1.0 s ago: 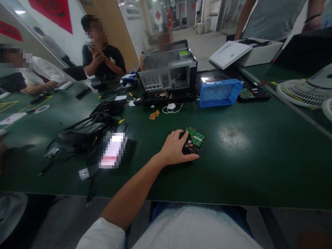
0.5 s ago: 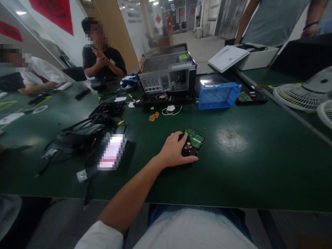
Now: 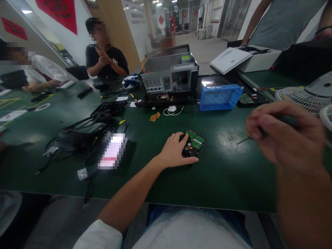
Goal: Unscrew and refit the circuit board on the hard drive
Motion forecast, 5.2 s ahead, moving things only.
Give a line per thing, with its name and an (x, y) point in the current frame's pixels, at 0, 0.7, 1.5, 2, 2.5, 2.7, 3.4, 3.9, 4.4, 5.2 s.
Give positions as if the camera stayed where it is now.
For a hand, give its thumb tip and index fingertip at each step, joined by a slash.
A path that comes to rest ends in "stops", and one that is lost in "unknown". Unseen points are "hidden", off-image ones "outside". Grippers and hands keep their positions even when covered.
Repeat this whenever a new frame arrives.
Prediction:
black hard drive with green circuit board: (192, 145) (192, 145) (193, 145) (193, 145) (193, 144) (193, 145) (195, 144) (192, 136) stops
screwdriver with dark green handle: (262, 131) (220, 122) (213, 126) (214, 126) (213, 125) (213, 127) (209, 123) (211, 117) (211, 120) (213, 123)
left hand: (198, 160)/(189, 134) (198, 160)/(190, 135) (199, 160)/(189, 134) (199, 160)/(190, 134) (199, 160)/(190, 134) (199, 161)/(190, 134) (202, 161)/(195, 136) (199, 150)/(193, 131) stops
right hand: (246, 116)/(248, 113) (220, 115)/(223, 114) (212, 120)/(215, 120) (212, 120)/(215, 120) (210, 121)/(214, 119) (208, 122)/(215, 113) (206, 124)/(213, 109) (208, 119)/(217, 105) stops

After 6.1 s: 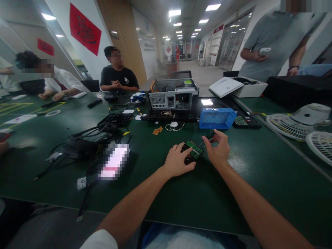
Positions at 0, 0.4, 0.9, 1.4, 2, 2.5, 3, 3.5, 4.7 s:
screwdriver with dark green handle: (208, 138) (208, 136) (210, 138) (208, 138) (207, 138) (208, 138) (209, 138) (207, 138) (211, 145)
right hand: (205, 138)/(215, 129) (208, 137)/(216, 129) (208, 137)/(218, 131) (210, 138)/(214, 130) (206, 139)/(212, 130) (207, 137)/(214, 131) (208, 138)/(213, 132) (206, 139)/(212, 129) (210, 144)/(209, 144)

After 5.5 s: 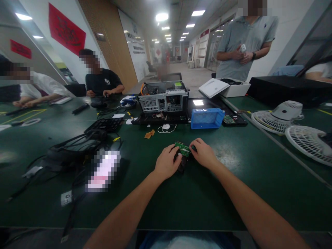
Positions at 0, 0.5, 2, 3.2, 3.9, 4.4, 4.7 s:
black hard drive with green circuit board: (181, 156) (181, 157) (181, 160) (183, 163) stops
screwdriver with dark green handle: (193, 147) (193, 148) (204, 141) (201, 142) stops
left hand: (180, 154)/(180, 147) (181, 155)/(179, 146) (181, 155)/(178, 145) (176, 150)/(177, 147) stops
right hand: (191, 147)/(191, 147) (191, 149)/(190, 149) (202, 140)/(202, 137) (199, 141)/(202, 135) (197, 141)/(200, 136) (197, 142)/(199, 135) (195, 142)/(204, 128)

